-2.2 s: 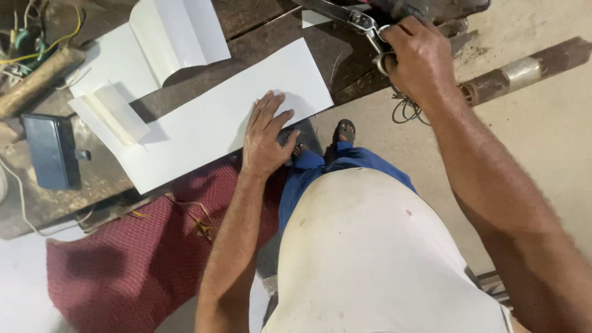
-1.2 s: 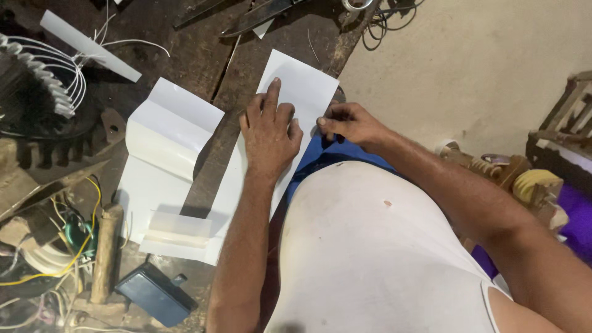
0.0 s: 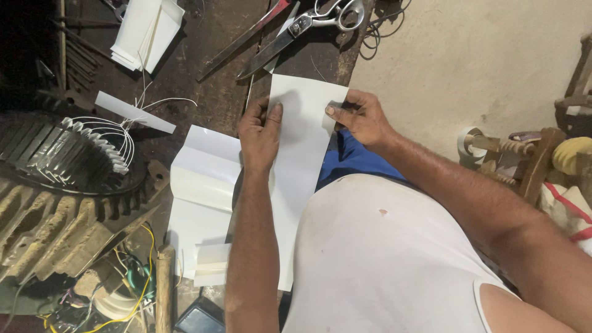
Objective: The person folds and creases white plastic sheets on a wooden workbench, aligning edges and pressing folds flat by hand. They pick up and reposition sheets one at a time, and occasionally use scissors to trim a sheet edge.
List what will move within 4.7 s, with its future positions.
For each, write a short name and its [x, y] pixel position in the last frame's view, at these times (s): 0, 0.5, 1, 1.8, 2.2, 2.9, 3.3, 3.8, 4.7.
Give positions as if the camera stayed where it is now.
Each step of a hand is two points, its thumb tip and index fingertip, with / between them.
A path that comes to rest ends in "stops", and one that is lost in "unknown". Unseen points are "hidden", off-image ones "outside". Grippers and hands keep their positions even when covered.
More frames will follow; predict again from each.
plain white plastic strip: [296, 171] [295, 170] [276, 184] [280, 167] [290, 170] [289, 170] [294, 162] [315, 116] [296, 145]
creased white plastic sheet: [204, 194] [204, 194] [204, 194] [195, 194] [216, 168] [220, 174] [227, 172] [229, 175] [234, 177]
left hand: [282, 104]/[278, 96] [282, 100]/[279, 88] [316, 149]/[307, 135] [226, 155]/[218, 139] [286, 138]/[249, 110] [269, 125]/[241, 97] [264, 118]/[253, 90] [273, 122]/[260, 93] [262, 107]/[258, 92]
right hand: [329, 110]/[324, 100] [330, 109]/[329, 94] [341, 84]/[339, 76] [320, 84]/[319, 69] [321, 86]/[320, 72] [323, 84]/[320, 70] [329, 82]/[327, 68] [361, 15]/[354, 0] [319, 154]/[310, 152]

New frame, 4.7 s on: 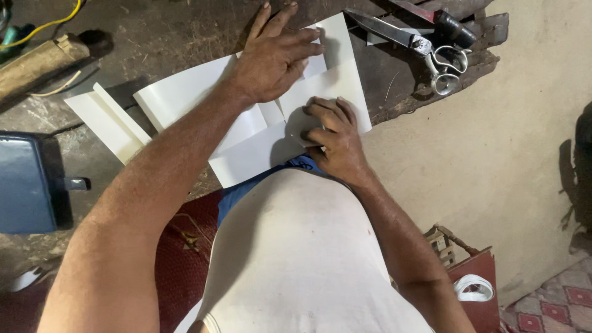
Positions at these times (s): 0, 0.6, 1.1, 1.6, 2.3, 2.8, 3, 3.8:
plain white plastic strip: [301, 120] [300, 118] [289, 116] [289, 119] [279, 124] stops
creased white plastic sheet: [236, 83] [234, 77] [235, 77] [254, 92] [242, 106] [241, 111] [242, 109] [238, 112]
left hand: [323, 64]/[332, 50] [327, 79]/[334, 56] [301, 80]/[303, 17] [282, 82]/[265, 8] [271, 97]/[267, 28] [269, 105]/[260, 79] [268, 105]/[258, 85] [267, 113]/[274, 68]
right hand: [307, 147]/[307, 138] [304, 112]/[344, 66] [289, 127]/[330, 77] [288, 133]/[313, 85] [274, 146]/[284, 104] [280, 146]/[285, 110] [291, 134]/[307, 93] [279, 149]/[296, 99]

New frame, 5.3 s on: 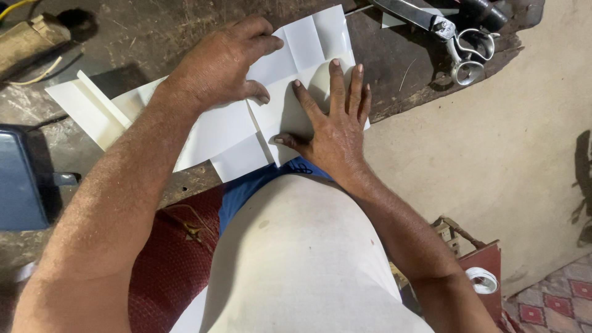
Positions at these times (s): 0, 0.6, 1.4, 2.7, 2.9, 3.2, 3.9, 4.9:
left hand: [265, 104]/[278, 43] [265, 103]/[279, 42] [266, 103]/[278, 42] [265, 103]/[279, 41] [266, 104]/[279, 41] [265, 103]/[280, 42] [266, 93]/[283, 43] [260, 95]/[285, 74]

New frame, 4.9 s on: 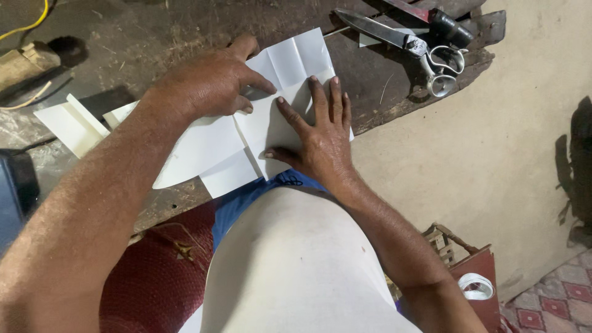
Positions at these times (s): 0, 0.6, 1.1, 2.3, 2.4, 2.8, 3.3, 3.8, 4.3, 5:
plain white plastic strip: [276, 137] [275, 140] [272, 134] [270, 130] [280, 143] [282, 132] [284, 125] [283, 124] [283, 120] [284, 118]
creased white plastic sheet: [222, 118] [220, 119] [221, 119] [143, 163] [131, 170] stops
right hand: [269, 159]/[279, 103] [281, 133]/[282, 99] [284, 130]/[305, 80] [281, 126]/[308, 76] [285, 124]/[308, 77] [314, 99]/[322, 73] [327, 94]/[328, 75] [328, 93]/[328, 74] [326, 89]/[328, 70] [325, 98]/[327, 71]

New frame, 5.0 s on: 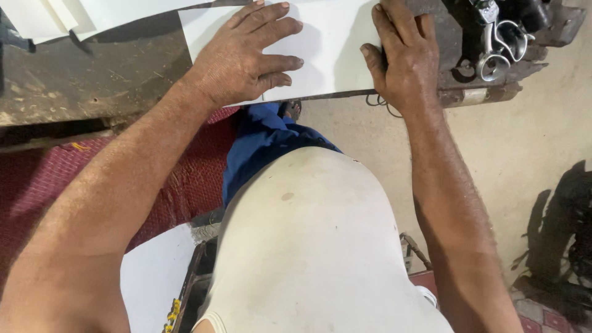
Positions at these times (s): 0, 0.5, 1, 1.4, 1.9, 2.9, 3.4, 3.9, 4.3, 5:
plain white plastic strip: [314, 51] [310, 51] [309, 48] [305, 50] [303, 46] [304, 43] [318, 37] [313, 21] [282, 38] [272, 39]
long knife with black handle: [529, 9] [529, 9] [529, 9] [529, 9] [529, 9] [529, 9] [529, 9] [529, 9] outside outside
left hand: [290, 86]/[296, 67] [290, 82]/[294, 65] [289, 83]/[296, 63] [287, 85]/[293, 66] [282, 84]/[287, 66] [273, 65]/[328, 53] [268, 52]/[326, 47] [308, 47]/[351, 45] [300, 57]/[354, 45] [308, 82]/[325, 63]
right hand: [365, 45]/[380, 12] [358, 50]/[373, 7] [357, 51]/[373, 6] [356, 54]/[371, 5] [352, 48]/[373, 3] [359, 40]/[370, 16] [360, 123]/[367, 112] [460, 34]/[491, 14] outside unknown

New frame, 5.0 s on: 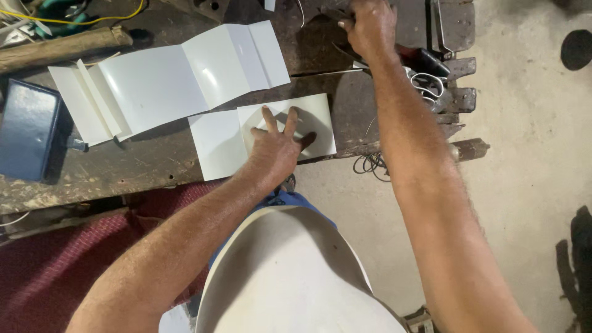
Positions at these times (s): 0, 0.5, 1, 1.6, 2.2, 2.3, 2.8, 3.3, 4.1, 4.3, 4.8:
plain white plastic strip: [254, 132] [254, 138] [252, 138] [254, 135] [253, 134] [252, 130] [252, 130] [262, 126] [281, 125] [283, 128] [259, 127]
long knife with black handle: [398, 96] [401, 104] [398, 129] [409, 124] [420, 137] [417, 136] [422, 141] [389, 132] [333, 201] [335, 185] [340, 172]
left hand: [283, 158]/[296, 144] [304, 154]/[310, 144] [306, 148]/[307, 143] [310, 143]/[309, 133] [311, 155]/[311, 125] [314, 147]/[310, 118] [319, 139]/[311, 115] [283, 176]/[296, 118] [267, 133]/[269, 132] [263, 145]/[268, 142] [315, 139]/[325, 121]

